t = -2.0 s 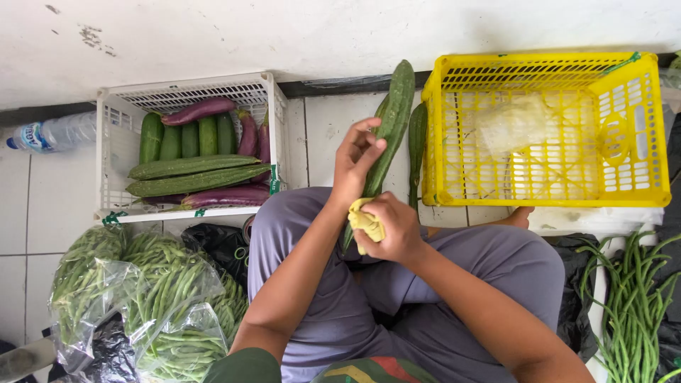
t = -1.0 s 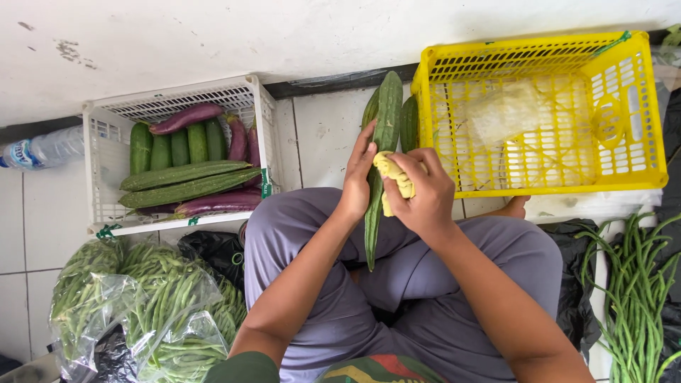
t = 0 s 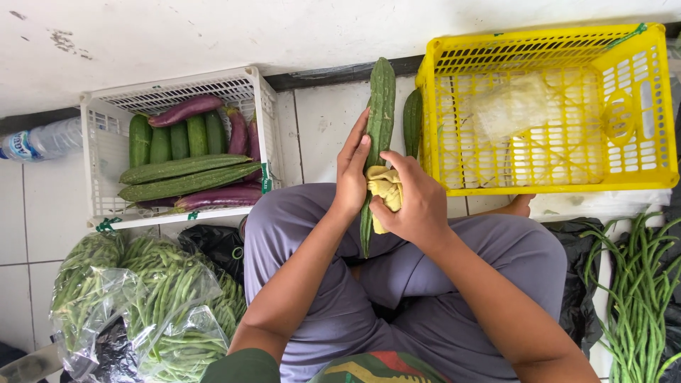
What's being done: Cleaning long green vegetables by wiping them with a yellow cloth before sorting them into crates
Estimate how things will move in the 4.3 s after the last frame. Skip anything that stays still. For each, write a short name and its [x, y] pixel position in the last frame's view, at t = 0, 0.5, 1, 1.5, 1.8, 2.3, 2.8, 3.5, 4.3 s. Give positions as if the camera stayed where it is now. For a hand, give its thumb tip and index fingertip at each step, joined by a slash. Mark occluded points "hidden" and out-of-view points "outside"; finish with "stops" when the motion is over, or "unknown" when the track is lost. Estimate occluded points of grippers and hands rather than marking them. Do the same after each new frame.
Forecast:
thick dark green ridged gourd: [376, 154] [376, 156] [377, 155] [376, 163] [376, 167] [377, 165] [380, 166] [378, 167] [376, 169]
yellow cloth: [384, 190] [386, 191] [387, 190] [390, 185] [391, 188] [392, 191] [417, 180] [423, 162] [396, 185]
left hand: [362, 138]/[364, 110] [365, 141]/[367, 112] [367, 138]/[369, 110] [370, 138]/[378, 114] [372, 142]/[382, 117] [370, 141]/[380, 117] [371, 139]/[381, 115] [377, 146]/[377, 122] [360, 138]/[368, 123]
right hand: [380, 194]/[382, 153] [380, 198]/[383, 157] [381, 196]/[384, 155] [387, 188]/[386, 154] [385, 189]/[385, 159] [381, 197]/[381, 165] [407, 176]/[412, 148] [415, 155]/[429, 143] [382, 174]/[386, 165]

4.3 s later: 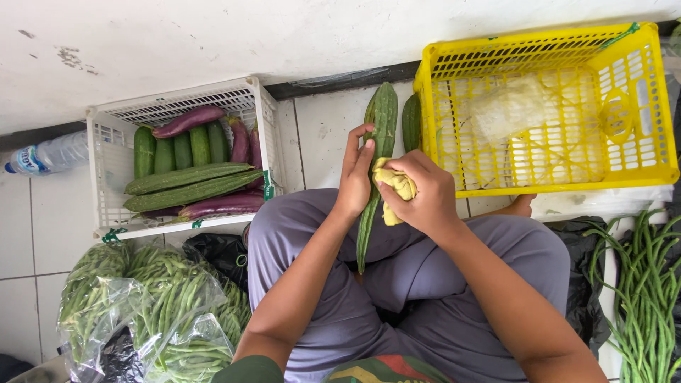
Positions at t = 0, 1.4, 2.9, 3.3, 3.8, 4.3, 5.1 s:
thick dark green ridged gourd: [376, 173] [370, 177] [376, 195] [368, 185] [332, 165] [323, 148] [312, 137]
yellow cloth: [395, 187] [377, 195] [389, 169] [382, 179] [370, 219] [366, 212] [380, 192]
left hand: [359, 143]/[366, 129] [358, 144]/[366, 129] [366, 146]/[379, 146] [352, 136]/[375, 143] [300, 127]/[327, 115] [295, 119]/[317, 105] [287, 124]/[315, 108]
right hand: [381, 178]/[385, 168] [364, 196]/[368, 184] [376, 187]/[397, 161] [369, 186]/[385, 159] [361, 239]/[367, 213] [359, 225]/[354, 198] [364, 191]/[376, 188]

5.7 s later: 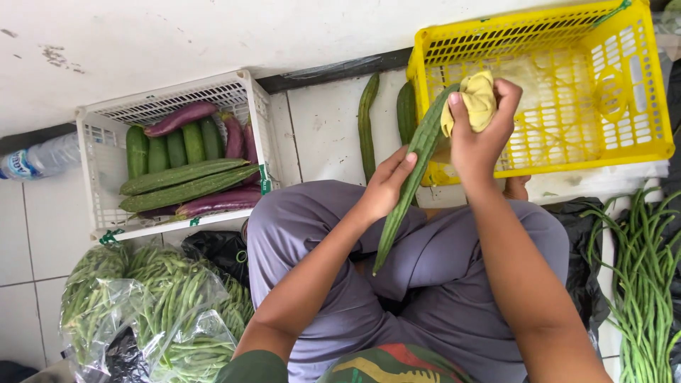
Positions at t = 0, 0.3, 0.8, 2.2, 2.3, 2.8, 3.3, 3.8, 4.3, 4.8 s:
thick dark green ridged gourd: [414, 172] [377, 156] [418, 174] [386, 168] [398, 168] [374, 163] [373, 153] [379, 154] [376, 148] [381, 152]
yellow cloth: [473, 101] [395, 155] [438, 119] [398, 145] [423, 127] [395, 154] [411, 167] [409, 147] [393, 167] [411, 150]
left hand: [415, 153]/[427, 140] [367, 130]/[390, 135] [411, 151]/[412, 138] [375, 138]/[387, 126] [389, 143]/[399, 126] [365, 136]/[366, 111] [364, 136]/[370, 104] [374, 137]/[379, 103] [370, 133]/[376, 97] [375, 139]/[378, 103]
right hand: [458, 94]/[490, 85] [383, 157]/[396, 144] [424, 113]/[448, 98] [394, 147]/[398, 134] [421, 125]/[426, 109] [387, 156]/[389, 141] [422, 151]/[418, 136] [400, 153]/[404, 127] [386, 163]/[387, 153] [404, 144]/[403, 136]

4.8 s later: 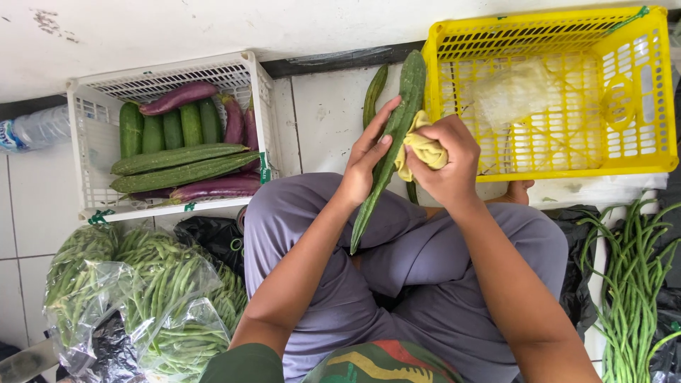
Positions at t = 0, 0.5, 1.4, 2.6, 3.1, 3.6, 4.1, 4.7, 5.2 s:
thick dark green ridged gourd: [392, 148] [397, 150] [406, 153] [452, 168] [344, 128] [233, 104] [175, 122] [172, 146] [163, 138]
yellow cloth: [422, 148] [442, 141] [439, 145] [555, 92] [378, 165] [361, 212] [362, 255] stops
left hand: [386, 134]/[392, 97] [393, 138]/[404, 98] [400, 141]/[411, 115] [436, 170]/[441, 191] [328, 115]/[348, 127] [166, 111]/[185, 116] [104, 145]/[134, 150] [118, 150]/[130, 169] [119, 128]/[102, 132]
right hand: [416, 141]/[416, 133] [440, 127]/[446, 118] [432, 132]/[448, 123] [532, 92]/[512, 99] [372, 165]/[386, 152] [340, 271]/[373, 238] [170, 167]/[174, 148] [176, 155]/[186, 142] [187, 151]/[184, 132]

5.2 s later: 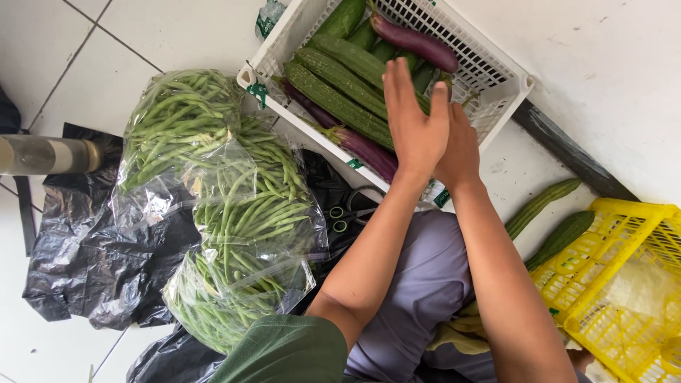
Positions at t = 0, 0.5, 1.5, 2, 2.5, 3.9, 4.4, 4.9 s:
yellow cloth: [460, 334] [460, 334] [473, 333] [520, 325] [480, 317] [514, 307] [455, 327] [419, 316]
slender curved light green ridged gourd: [526, 215] [526, 215] [526, 215] [531, 214] [527, 206] [648, 356] [595, 370] [527, 312]
left hand: [440, 85]/[400, 58] [437, 101]/[420, 91] [562, 273]/[557, 256] [520, 264]/[513, 236] [509, 255]/[501, 232] outside outside outside
right hand: [420, 130]/[433, 110] [422, 133]/[423, 104] [501, 376]/[516, 317] [620, 376]/[625, 368] [528, 364]/[544, 330] [531, 351]/[525, 334] outside/[480, 356] [436, 382]/[436, 349]

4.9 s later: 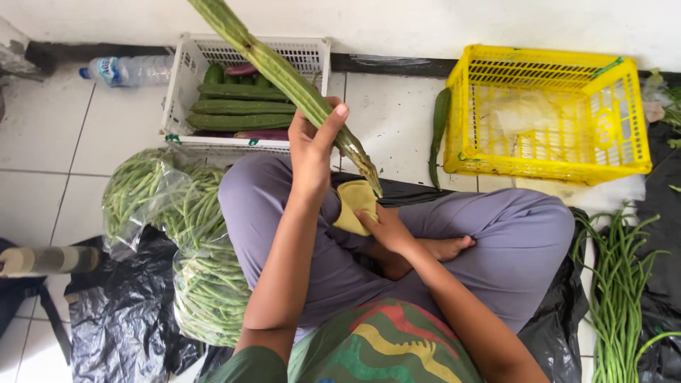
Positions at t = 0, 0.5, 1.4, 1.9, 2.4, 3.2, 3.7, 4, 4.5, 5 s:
yellow cloth: [355, 205] [438, 184] [404, 110] [410, 105] [405, 91] [406, 92] [416, 121] [416, 129] [417, 122] [414, 117]
slender curved light green ridged gourd: [289, 83] [314, 68] [366, 30] [377, 38] [384, 44] stops
left hand: [343, 108]/[336, 105] [362, 117]/[357, 113] [366, 38]/[380, 52] [379, 50]/[388, 58] [390, 63]/[390, 68] [386, 60]/[390, 66] [386, 56]/[390, 62] [385, 56]/[390, 62] [414, 84]/[399, 66] [400, 68]/[392, 65]
right hand: [357, 210]/[362, 204] [446, 197]/[444, 167] [404, 106]/[408, 98] [408, 105]/[417, 87] [404, 91]/[398, 87] [407, 91]/[399, 88] [426, 113]/[421, 103] [426, 116]/[418, 106] [425, 110]/[419, 100] [420, 110]/[416, 99]

